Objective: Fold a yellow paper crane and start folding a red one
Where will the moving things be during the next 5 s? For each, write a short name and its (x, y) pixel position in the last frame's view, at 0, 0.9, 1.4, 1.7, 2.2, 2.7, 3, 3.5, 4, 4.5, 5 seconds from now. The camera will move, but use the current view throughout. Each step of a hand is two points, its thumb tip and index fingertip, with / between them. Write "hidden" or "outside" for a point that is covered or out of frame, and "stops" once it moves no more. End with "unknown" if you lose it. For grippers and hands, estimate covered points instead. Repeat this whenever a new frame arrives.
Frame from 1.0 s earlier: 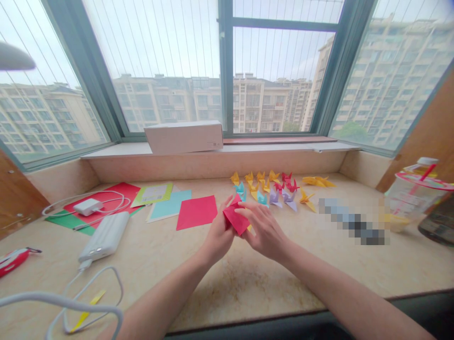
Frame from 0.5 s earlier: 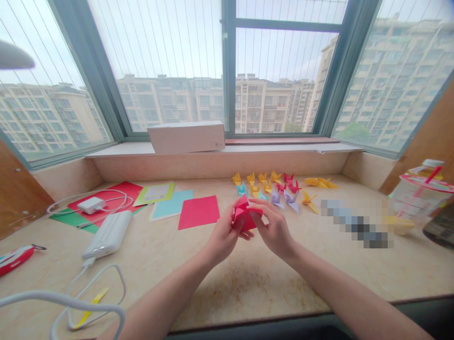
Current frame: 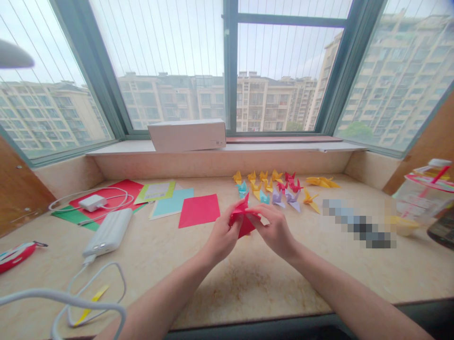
partly folded red origami paper: (244, 218) (250, 219) (253, 218) (251, 217) (255, 216) (254, 219) (253, 218) (254, 226) (253, 227) (253, 232) (249, 224)
left hand: (245, 214)/(246, 199) (252, 221)/(254, 213) (247, 212)/(254, 213) (246, 212)/(251, 219) (244, 210)/(252, 221) (250, 213)/(253, 222) (248, 212)/(252, 220) (250, 217)/(253, 226) (251, 217)/(251, 228) (252, 217)/(252, 227) (247, 214)/(245, 221)
right hand: (250, 216)/(245, 214) (255, 212)/(253, 209) (254, 212)/(254, 205) (255, 211)/(250, 207) (254, 210)/(252, 208) (257, 210)/(253, 207) (260, 208)/(256, 203) (255, 214)/(253, 217) (255, 217)/(253, 214) (255, 218)/(251, 215) (255, 207)/(254, 208)

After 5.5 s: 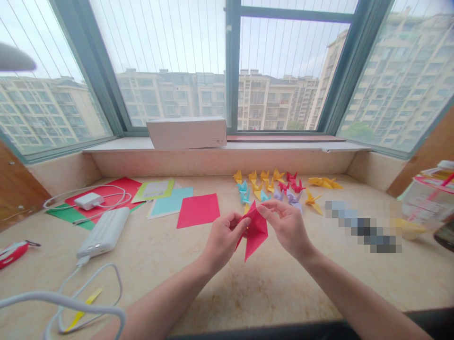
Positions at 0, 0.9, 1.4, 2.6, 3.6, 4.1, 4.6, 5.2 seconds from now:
partly folded red origami paper: (255, 230) (255, 229) (259, 231) (245, 217) (246, 223) (246, 218) (247, 216) (251, 216)
left hand: (252, 219)/(247, 228) (253, 220)/(249, 229) (260, 229)/(257, 233) (244, 210)/(247, 211) (246, 218)/(244, 218) (244, 214)/(239, 206) (241, 210)/(245, 206) (242, 214)/(249, 208)
right hand: (259, 207)/(257, 209) (258, 208)/(254, 212) (259, 210)/(256, 222) (251, 214)/(253, 205) (253, 219)/(249, 216) (260, 217)/(247, 216) (264, 217)/(251, 216) (266, 214)/(255, 215)

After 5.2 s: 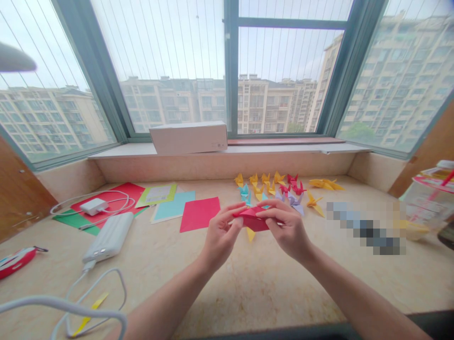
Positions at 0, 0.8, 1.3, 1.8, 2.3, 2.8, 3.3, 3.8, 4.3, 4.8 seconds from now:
partly folded red origami paper: (253, 219) (254, 219) (253, 219) (254, 219) (252, 212) (254, 218) (254, 225) (256, 223) (258, 212) (263, 210)
left hand: (244, 216)/(251, 210) (236, 212)/(246, 208) (243, 215)/(252, 213) (238, 211)/(247, 207) (235, 209)/(243, 204) (247, 218)/(249, 211) (251, 220)/(254, 224) (255, 222)/(256, 223) (253, 220)/(250, 233) (256, 222)/(259, 233)
right hand: (268, 217)/(257, 218) (269, 218)/(256, 218) (270, 218)/(257, 219) (270, 220)/(256, 220) (267, 208)/(263, 202) (264, 210)/(262, 201) (259, 217)/(256, 207) (260, 210)/(262, 198) (256, 212)/(250, 210) (259, 207)/(260, 210)

